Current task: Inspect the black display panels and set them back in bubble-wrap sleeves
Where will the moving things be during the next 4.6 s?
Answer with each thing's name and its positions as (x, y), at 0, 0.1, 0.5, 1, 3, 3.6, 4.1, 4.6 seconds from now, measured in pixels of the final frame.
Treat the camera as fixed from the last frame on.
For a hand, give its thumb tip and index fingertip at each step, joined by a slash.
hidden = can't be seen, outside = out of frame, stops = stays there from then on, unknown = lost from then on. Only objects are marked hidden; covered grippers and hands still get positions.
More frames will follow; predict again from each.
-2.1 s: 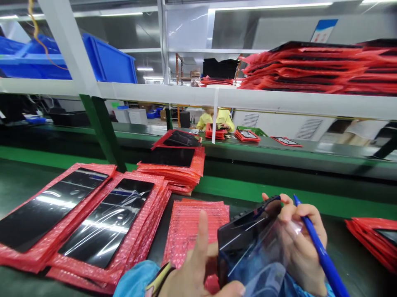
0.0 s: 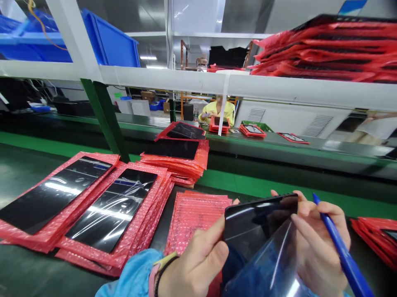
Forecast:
black display panel: (261, 252) (261, 252) (258, 253) (204, 258) (188, 261) (113, 209) (118, 203) (117, 205)
blue pen: (341, 247) (341, 246) (340, 252) (281, 228) hidden hidden (254, 278) (251, 273)
red bubble-wrap sleeve: (194, 227) (194, 227) (194, 227) (194, 227) (191, 262) (115, 212) (120, 206) (117, 207)
left hand: (226, 241)/(236, 205) (229, 245)/(239, 205) (235, 271)/(237, 201) (189, 206)/(188, 200) (178, 235)/(178, 224) (111, 191)/(115, 182) (117, 179)/(117, 175) (173, 238)/(173, 229)
right hand: (290, 214)/(316, 208) (291, 214)/(316, 209) (290, 212)/(316, 208) (260, 207)/(259, 201) unknown

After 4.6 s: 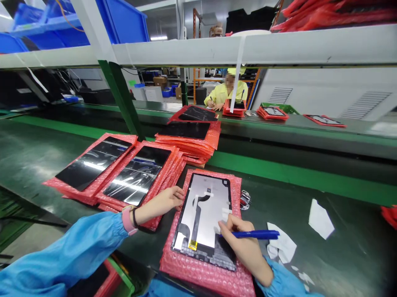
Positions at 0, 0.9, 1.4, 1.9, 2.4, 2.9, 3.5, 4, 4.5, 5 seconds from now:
black display panel: (205, 217) (212, 218) (225, 191) (228, 174) (224, 174) (225, 177) (224, 180) (222, 167) (247, 179) (267, 175)
blue pen: (254, 235) (272, 227) (329, 235) (315, 229) (297, 213) (291, 216) (313, 216) (301, 199) (319, 201) (318, 221)
left hand: (185, 203)/(186, 197) (207, 201)/(206, 189) (209, 168)/(207, 155) (213, 151)/(206, 135) (211, 151)/(207, 138) (213, 154)/(209, 140) (211, 153)/(209, 138) (211, 156)/(207, 142) (236, 194)/(259, 188) (218, 167)/(220, 170)
right hand: (218, 221)/(232, 237) (239, 208)/(238, 223) (282, 190)/(270, 182) (255, 209)/(246, 183) (246, 202)/(239, 178) (242, 198)/(240, 184) (260, 188)/(248, 183) (265, 176)/(262, 163) (295, 180)/(255, 178) (285, 198)/(262, 174)

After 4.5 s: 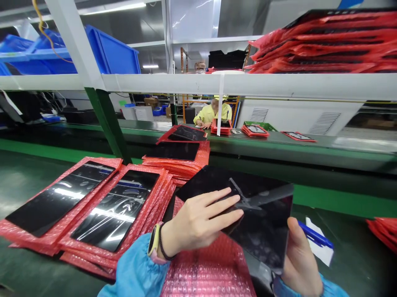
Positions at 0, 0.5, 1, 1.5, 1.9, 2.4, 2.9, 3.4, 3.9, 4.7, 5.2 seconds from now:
black display panel: (239, 210) (258, 204) (226, 192) (212, 182) (214, 189) (205, 201) (208, 211) (219, 229) (216, 231) (227, 235) (232, 237)
blue pen: (314, 235) (317, 258) (313, 253) (287, 266) (308, 277) (331, 296) (313, 277) (304, 282) (278, 264) outside outside
left hand: (230, 228)/(252, 220) (208, 197)/(211, 199) (179, 174)/(181, 174) (161, 175)/(166, 177) (161, 176)/(163, 181) unknown
right hand: (286, 210)/(247, 207) (280, 232)/(253, 201) (272, 215)/(257, 194) (241, 250)/(250, 193) (249, 242)/(246, 213) (257, 249)/(253, 261) (254, 242)/(245, 248) (242, 250)/(231, 213) (237, 252)/(279, 210) (283, 249)/(333, 285) (285, 242)/(323, 270)

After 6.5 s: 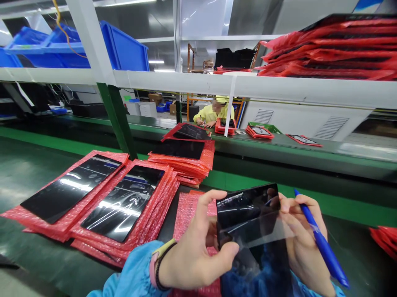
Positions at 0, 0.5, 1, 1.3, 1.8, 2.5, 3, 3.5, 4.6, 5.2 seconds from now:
black display panel: (254, 246) (258, 251) (261, 255) (260, 257) (259, 258) (226, 258) (209, 265) (206, 260) (123, 207) (127, 208)
blue pen: (321, 239) (317, 225) (315, 225) (314, 223) (314, 222) (263, 220) (265, 234) (257, 228) (287, 267) (258, 274)
red bubble-wrap sleeve: (195, 231) (195, 231) (195, 231) (195, 231) (195, 231) (195, 231) (195, 231) (213, 281) (124, 209) (127, 210)
left hand: (238, 247)/(228, 197) (217, 196)/(217, 177) (215, 190)/(215, 172) (216, 188)/(215, 171) (216, 188)/(214, 169) (187, 202)/(186, 188) (181, 232)/(173, 233) (186, 218)/(180, 220) (124, 176)/(121, 166) (187, 238)/(187, 227)
right hand: (279, 209)/(296, 201) (281, 202)/(287, 195) (276, 199)/(285, 200) (273, 201)/(280, 198) (272, 198)/(279, 195) (239, 208)/(244, 199) (246, 216)/(249, 207) (243, 215)/(241, 213) (256, 228)/(244, 223) (222, 263)/(238, 281)

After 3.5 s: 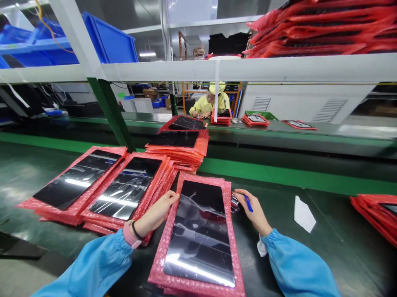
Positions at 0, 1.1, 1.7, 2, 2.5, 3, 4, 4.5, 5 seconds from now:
black display panel: (200, 229) (125, 191) (128, 188) stops
black display panel: hidden (203, 228) (203, 228) (203, 228) (205, 225) (211, 201) (212, 178) (230, 174) (233, 179)
blue pen: (248, 203) (270, 228) (245, 235) (241, 236) (250, 234) (288, 232) (284, 208) (283, 192) (280, 202)
red bubble-wrap sleeve: (200, 232) (126, 193) (128, 189) stops
left hand: (182, 197)/(177, 200) (124, 166)/(120, 157) (184, 213)/(184, 205) (183, 210)/(185, 201) (196, 205)/(194, 197) (204, 188)/(202, 175) (199, 164)/(194, 148) (206, 184)/(222, 174) (221, 222)/(241, 228)
right hand: (235, 193)/(234, 192) (244, 200)/(235, 198) (215, 231)/(229, 243) (216, 233)/(228, 244) (219, 220)/(225, 232) (263, 201)/(253, 199) (242, 181)/(244, 191) (267, 173)/(245, 167) (257, 190)/(241, 172)

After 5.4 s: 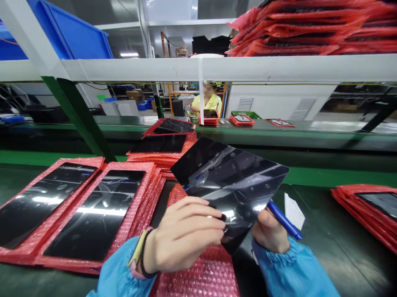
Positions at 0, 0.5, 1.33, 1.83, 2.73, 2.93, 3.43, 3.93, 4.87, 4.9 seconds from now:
black display panel: (230, 186) (242, 184) (197, 180) (187, 189) (199, 212) (199, 215) (196, 212) (196, 212) (200, 210) (201, 210)
blue pen: (283, 219) (306, 224) (270, 235) (294, 238) (277, 253) (262, 249) (272, 243) (272, 244) (247, 250) (247, 249)
left hand: (212, 234)/(236, 239) (184, 171)/(182, 174) (145, 164)/(148, 163) (140, 167)/(140, 172) (155, 183)/(168, 185) (156, 185)/(167, 188) (150, 188)/(163, 188) (150, 188)/(163, 189) (218, 223)/(230, 206) (217, 224)/(229, 205)
right hand: (259, 207)/(240, 180) (275, 202)/(248, 186) (225, 219)/(218, 202) (249, 213)/(228, 219) (217, 232)/(215, 209) (216, 235)/(222, 185) (221, 230)/(250, 193) (221, 230)/(255, 201) (216, 251)/(227, 210) (217, 252)/(228, 210)

